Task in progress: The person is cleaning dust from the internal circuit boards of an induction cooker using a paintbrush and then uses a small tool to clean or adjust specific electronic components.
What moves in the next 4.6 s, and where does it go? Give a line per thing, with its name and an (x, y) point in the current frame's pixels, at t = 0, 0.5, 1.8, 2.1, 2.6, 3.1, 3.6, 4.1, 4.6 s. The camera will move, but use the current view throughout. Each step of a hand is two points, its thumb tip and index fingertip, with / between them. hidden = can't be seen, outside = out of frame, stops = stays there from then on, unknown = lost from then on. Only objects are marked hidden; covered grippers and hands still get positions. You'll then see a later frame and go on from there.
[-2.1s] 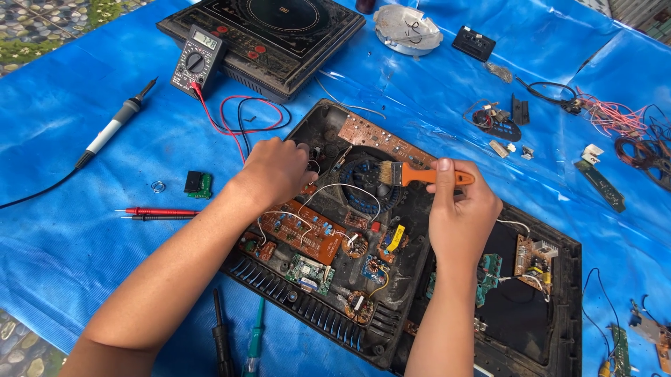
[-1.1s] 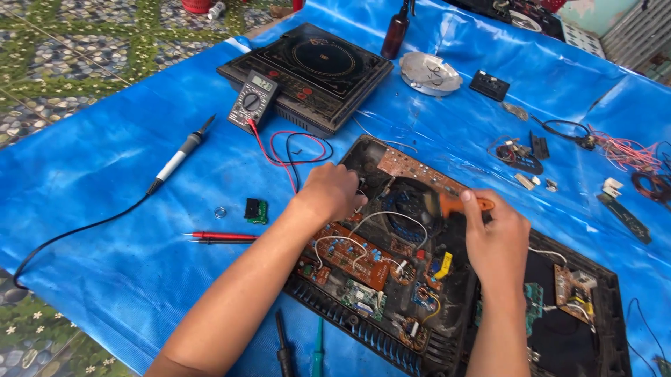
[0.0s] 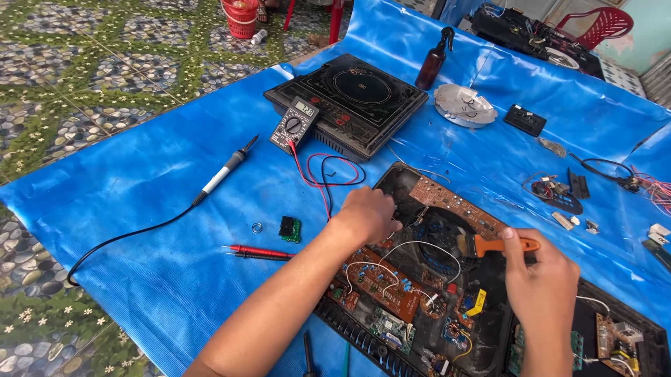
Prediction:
orange-handled paintbrush: (493, 245) (488, 240) (490, 241) (493, 241) (490, 238) (493, 233) (500, 244) (493, 245) (468, 229)
right hand: (508, 232)/(502, 237) (507, 233)/(503, 236) (511, 231)/(504, 235) (514, 230)/(502, 237) (511, 226)/(500, 235) (512, 226)/(501, 234) (530, 225)/(510, 238) (514, 226)/(499, 237) (485, 228)/(475, 227)

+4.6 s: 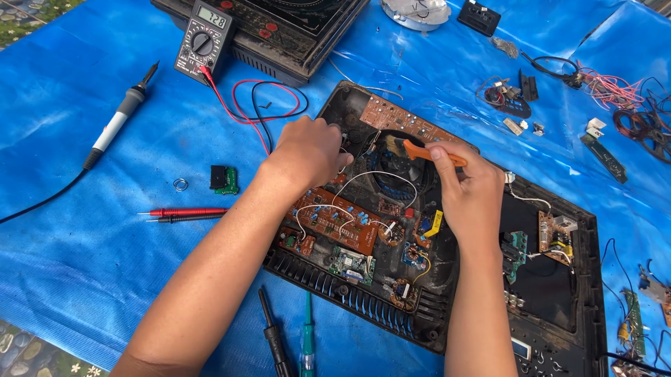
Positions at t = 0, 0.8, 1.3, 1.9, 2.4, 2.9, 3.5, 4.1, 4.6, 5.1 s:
orange-handled paintbrush: (421, 152) (430, 149) (435, 167) (436, 170) (461, 158) (456, 163) (467, 153) (453, 157) (461, 155) (460, 160)
right hand: (440, 148)/(429, 149) (448, 146)/(438, 145) (465, 149)/(461, 156) (471, 148)/(465, 157) (489, 144)/(478, 151) (485, 144)/(470, 154) (491, 144)/(477, 152) (476, 146)/(466, 152) (483, 144)/(469, 153) (487, 145)/(472, 156)

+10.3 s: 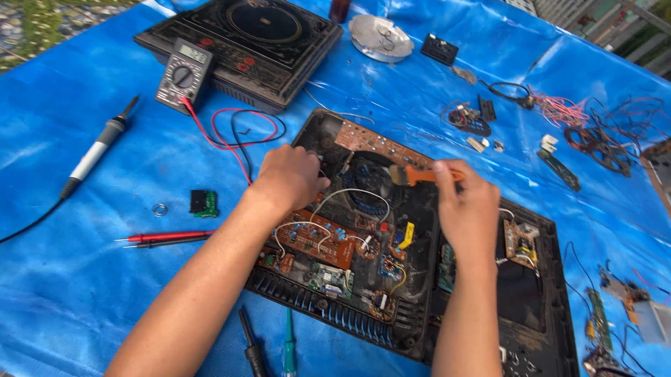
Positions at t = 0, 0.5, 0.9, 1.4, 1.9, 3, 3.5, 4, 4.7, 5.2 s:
orange-handled paintbrush: (423, 175) (423, 173) (419, 179) (417, 180) (414, 175) (414, 174) (429, 170) (661, 209) (575, 313) (492, 209)
left hand: (326, 183)/(305, 167) (326, 182)/(306, 163) (326, 183)/(306, 164) (325, 184)/(306, 167) (326, 184)/(308, 165) (326, 182)/(300, 173) (323, 181)/(293, 169) (324, 177)/(294, 168) (319, 171)/(288, 163) (318, 169)/(293, 157)
right hand: (441, 162)/(431, 170) (444, 161)/(432, 173) (437, 160)/(425, 172) (441, 160)/(427, 175) (434, 161)/(422, 169) (438, 160)/(425, 170) (466, 162)/(445, 168) outside (636, 311)/(624, 309) (531, 201)/(525, 203)

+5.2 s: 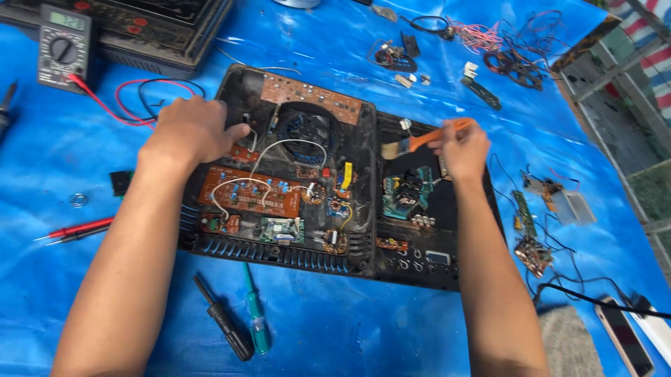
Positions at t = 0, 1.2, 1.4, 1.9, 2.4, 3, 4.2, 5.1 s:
orange-handled paintbrush: (424, 139) (356, 294) (347, 281) stops
teal screwdriver: (255, 308) (255, 308) (255, 308) (325, 256) (329, 160) (336, 159) stops
open black cooker base with circuit boards: (283, 174) (290, 157) stops
left hand: (246, 129)/(218, 121) (228, 241)/(189, 168) (216, 249)/(190, 182) (212, 221)/(194, 165) (240, 187)/(221, 139) (234, 194)/(215, 144) (196, 149)/(200, 138) (199, 155)/(200, 135)
right hand: (451, 122)/(447, 126) (374, 368)/(368, 337) (310, 349)/(317, 338) (334, 264)/(338, 252) (338, 159)/(333, 143) (345, 158)/(340, 145) (349, 159)/(341, 147) (341, 159)/(338, 147)

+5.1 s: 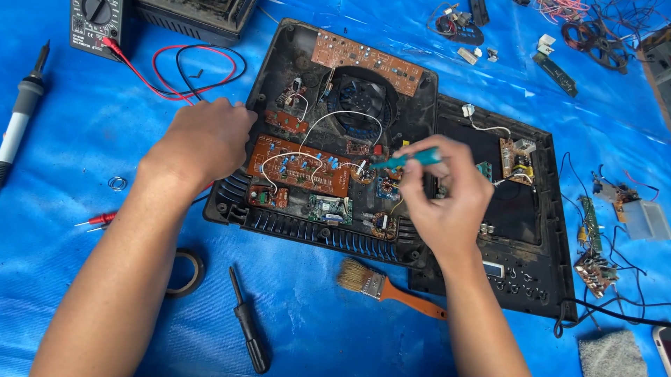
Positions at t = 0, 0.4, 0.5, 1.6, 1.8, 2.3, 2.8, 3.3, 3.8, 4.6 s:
teal screwdriver: (402, 160) (384, 171) (403, 162) (396, 173) (388, 168) (390, 172) (395, 172) (391, 167) (390, 167) (390, 175)
right hand: (405, 165)/(405, 151) (391, 170)/(390, 155) (410, 163)/(410, 147) (405, 168)/(400, 153) stops

